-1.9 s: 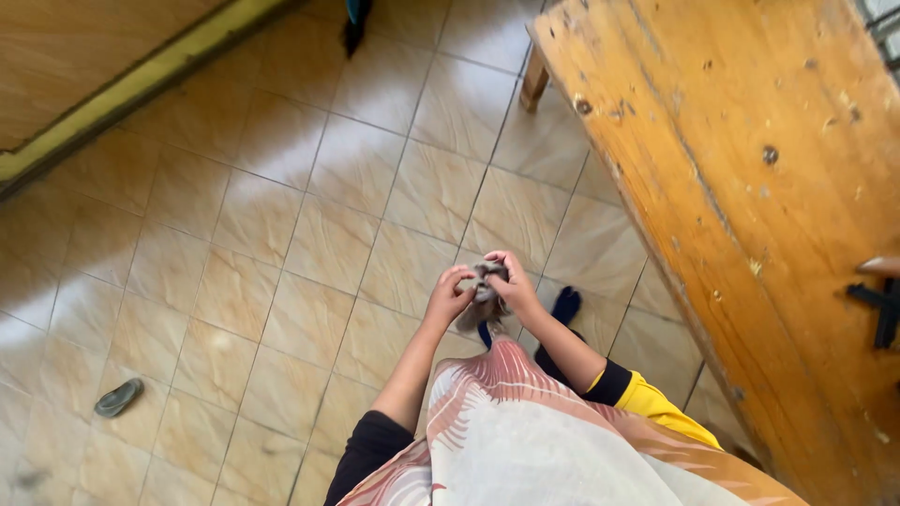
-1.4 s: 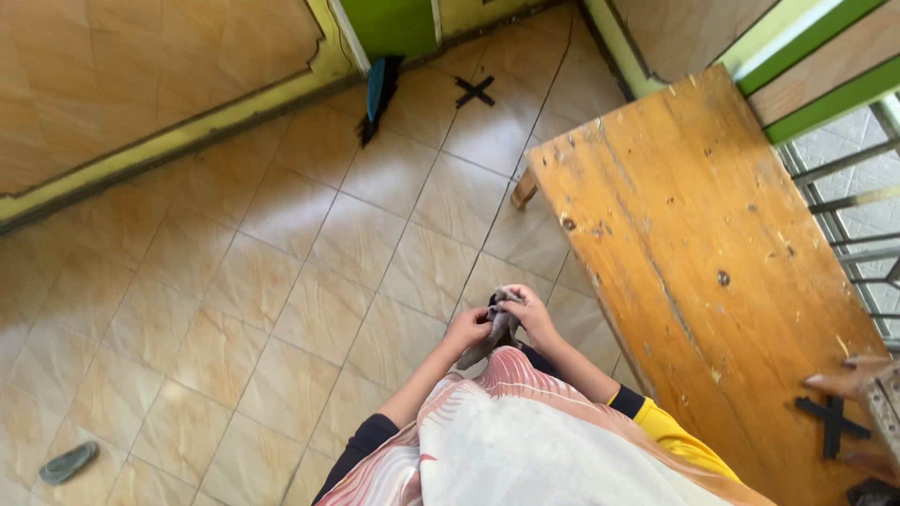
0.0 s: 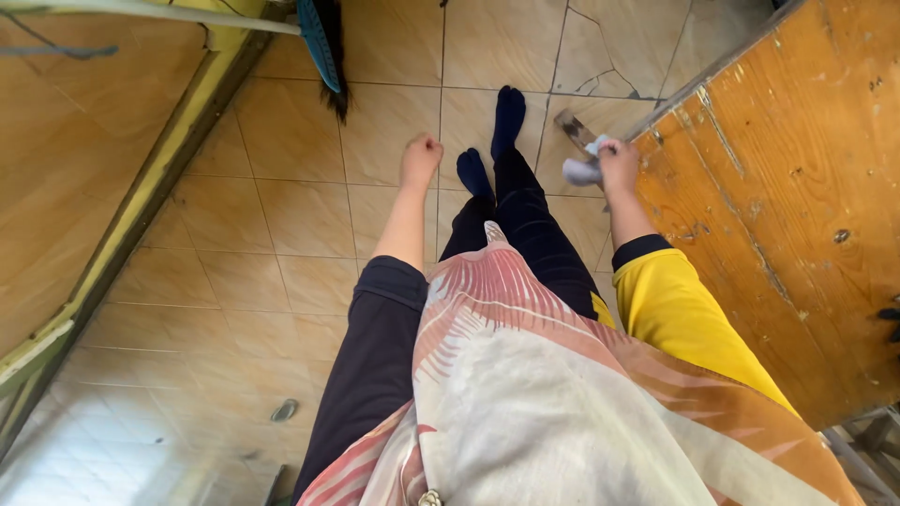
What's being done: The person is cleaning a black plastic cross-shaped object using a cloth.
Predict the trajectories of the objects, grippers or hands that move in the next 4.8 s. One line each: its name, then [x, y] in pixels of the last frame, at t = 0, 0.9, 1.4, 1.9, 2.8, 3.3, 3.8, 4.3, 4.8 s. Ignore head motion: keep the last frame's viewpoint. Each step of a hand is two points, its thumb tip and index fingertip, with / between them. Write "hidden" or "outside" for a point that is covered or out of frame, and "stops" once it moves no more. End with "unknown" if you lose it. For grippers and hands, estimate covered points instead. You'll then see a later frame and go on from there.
grey cloth: [586, 164] [501, 57] [503, 53] [510, 102] [458, 47] [474, 133] outside [373, 310] [278, 83]
black plastic cross: outside outside [480, 19] outside [494, 1] [378, 94] [378, 150] [328, 267] [314, 262]
left hand: [437, 139]/[433, 140] [454, 53]/[441, 39] [474, 56]/[467, 59] outside [490, 144]/[498, 120] [417, 216]/[446, 163] [360, 230]/[376, 162] [378, 299]/[400, 243] [314, 346]/[330, 256]
right hand: [602, 141]/[602, 140] [504, 38]/[519, 10] [512, 41]/[522, 27] [511, 97]/[506, 104] [547, 58]/outside [444, 190]/[457, 186] outside [271, 338]/[13, 333] [308, 151]/outside

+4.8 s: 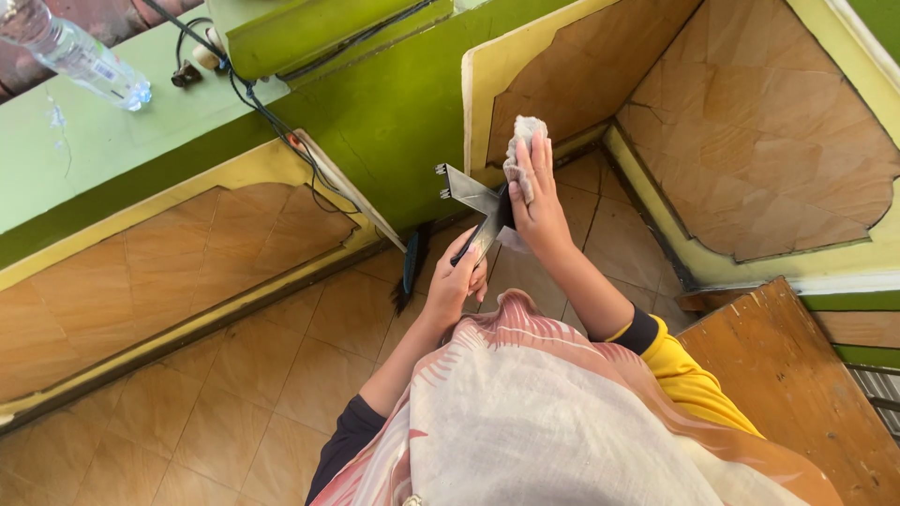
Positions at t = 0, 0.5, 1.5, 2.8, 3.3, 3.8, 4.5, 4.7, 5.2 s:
grey cloth: [519, 166] [460, 188] [380, 337] outside outside outside outside outside outside
black plastic cross: [499, 209] [449, 179] [382, 314] outside outside outside outside outside outside
left hand: [475, 248]/[488, 227] [415, 226]/[445, 218] [387, 368]/[401, 333] outside outside outside outside outside outside
right hand: [511, 184]/[520, 143] [439, 230]/[430, 189] [392, 350]/[347, 333] outside outside outside outside outside outside

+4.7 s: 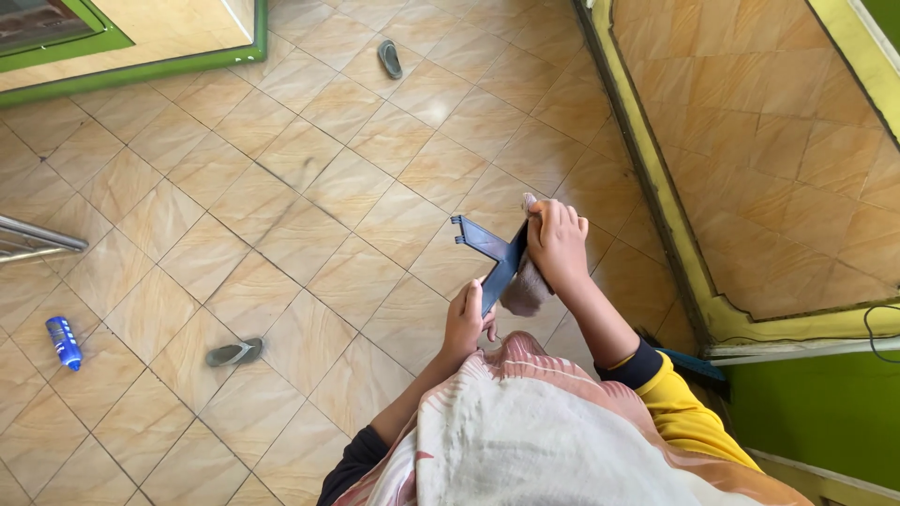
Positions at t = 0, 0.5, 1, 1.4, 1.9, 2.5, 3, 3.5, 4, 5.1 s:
grey cloth: [527, 278] [570, 221] [526, 253] [508, 276] [497, 284] [487, 286] [482, 284] [508, 256] [546, 241] [586, 210]
black plastic cross: [509, 254] [513, 257] [515, 260] [512, 258] [506, 255] [503, 253] [499, 257] [492, 240] [536, 232] [564, 208]
left hand: [473, 280]/[495, 285] [478, 277]/[498, 290] [475, 279]/[502, 280] [472, 281]/[497, 286] [462, 277]/[495, 277] [458, 277]/[490, 277] [458, 279]/[481, 292] [454, 265]/[481, 265] [494, 253]/[518, 256] [535, 245]/[553, 235]
right hand: [533, 219]/[534, 209] [587, 184]/[624, 148] [526, 287]/[520, 245] [501, 284]/[505, 259] [493, 301]/[489, 273] [489, 299]/[481, 270] [479, 295]/[475, 269] [509, 270]/[502, 238] [542, 256]/[543, 225] [586, 222]/[583, 192]

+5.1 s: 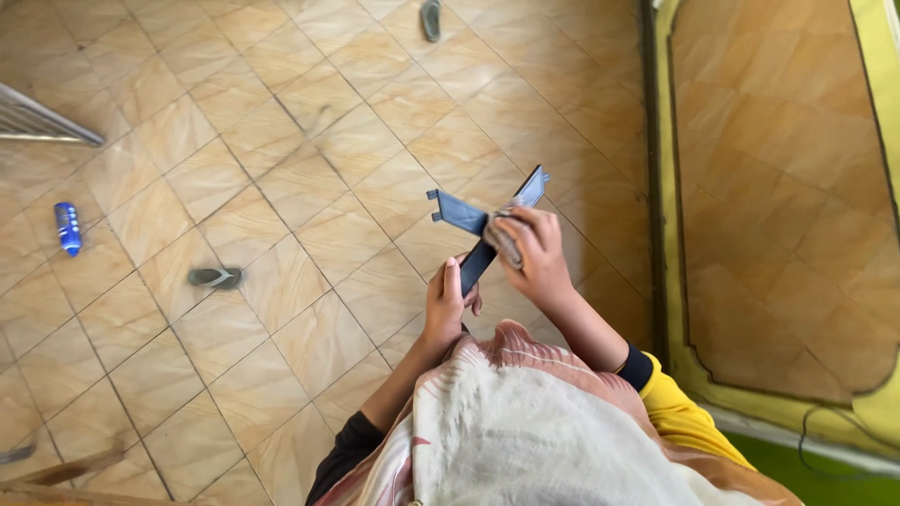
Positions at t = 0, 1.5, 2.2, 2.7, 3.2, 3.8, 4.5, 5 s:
grey cloth: [503, 239] [327, 29] outside [293, 11] [242, 72] [129, 119] [79, 104] [124, 91]
black plastic cross: [494, 229] [306, 36] [325, 32] [307, 58] [232, 85] [188, 126] [185, 115] [104, 132]
left hand: [451, 260]/[478, 253] [289, 73]/[311, 67] [325, 73]/[336, 66] [318, 95]/[326, 88] [240, 127]/[252, 110] [192, 160]/[207, 151] [178, 148]/[195, 143] [114, 177]/[128, 160]
right hand: [504, 250]/[501, 220] [333, 42]/[311, 12] outside [303, 20]/outside [254, 83]/[224, 67] [142, 128]/[92, 112] [91, 116]/[42, 96] [141, 102]/[93, 82]

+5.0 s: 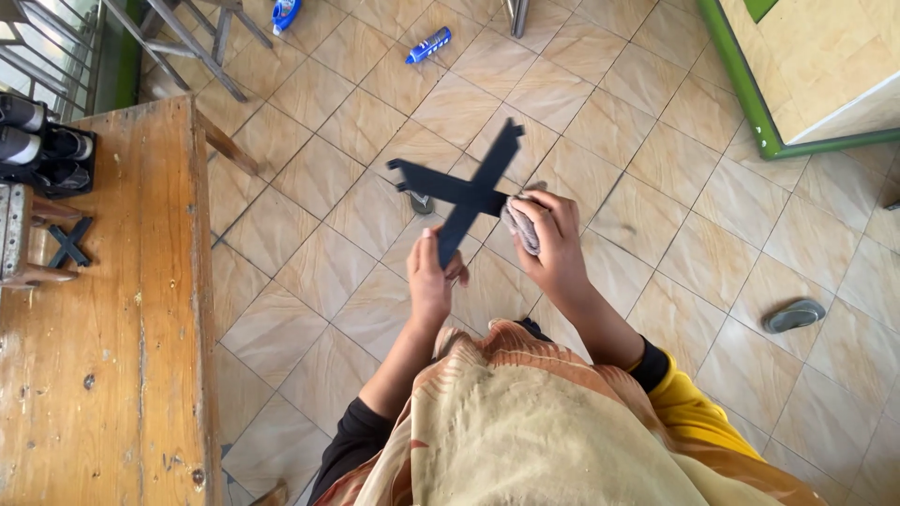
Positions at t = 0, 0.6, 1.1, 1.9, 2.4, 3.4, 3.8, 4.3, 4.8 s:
grey cloth: [522, 224] [487, 225] [481, 219] [498, 248] [510, 251] [588, 191] [548, 226] [563, 214] [526, 160]
black plastic cross: [474, 197] [476, 215] [473, 218] [459, 223] [448, 224] [522, 228] [523, 225] [534, 226] [548, 214]
left hand: [427, 230]/[454, 224] [432, 247]/[456, 240] [432, 249]/[454, 243] [416, 254]/[443, 249] [407, 261]/[435, 250] [474, 288]/[480, 244] [483, 265]/[502, 254] [491, 263]/[509, 252] [516, 243]/[524, 232]
right hand: [518, 234]/[517, 201] [488, 230]/[478, 199] [483, 222]/[474, 193] [498, 254]/[485, 227] [508, 261]/[501, 233] [573, 194]/[592, 166] [533, 224]/[547, 196] [558, 223]/[556, 190] [526, 174]/[519, 137]

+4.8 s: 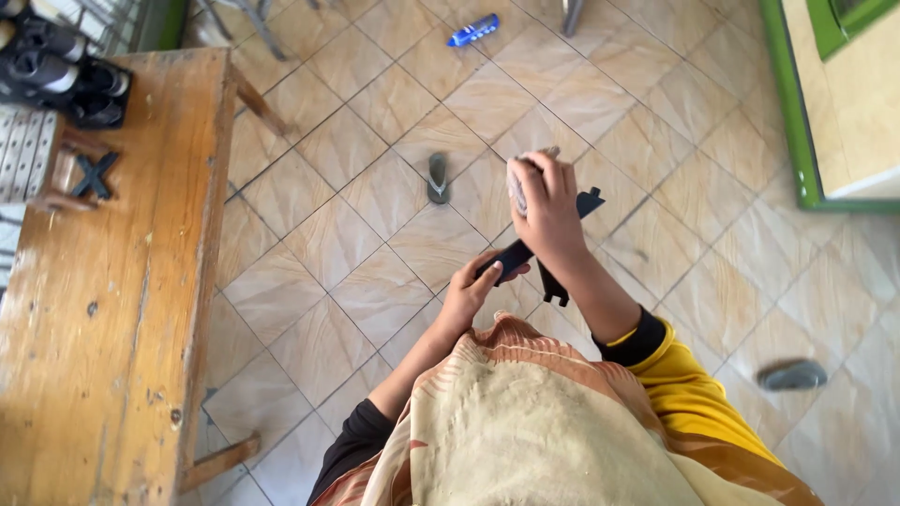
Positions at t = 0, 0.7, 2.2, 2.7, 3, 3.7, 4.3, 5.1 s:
grey cloth: [519, 184] [435, 222] [176, 183] [186, 89] [198, 101] [158, 93] [133, 117] [153, 144]
black plastic cross: [537, 239] [447, 220] [152, 177] [152, 137] [152, 141] [94, 110] [91, 139] [122, 169]
left hand: [499, 262]/[511, 252] [434, 269]/[437, 254] [165, 222]/[164, 208] [121, 175]/[135, 170] [112, 172]/[131, 168] [108, 148]/[91, 150] [112, 167]/[94, 167] [137, 182]/[123, 186]
right hand: [517, 197]/[513, 161] [433, 227]/[415, 207] [179, 189]/[147, 176] [191, 104]/[140, 66] [194, 111]/[168, 101] [136, 88]/[139, 90] [119, 119]/[107, 108] [141, 147]/[132, 144]

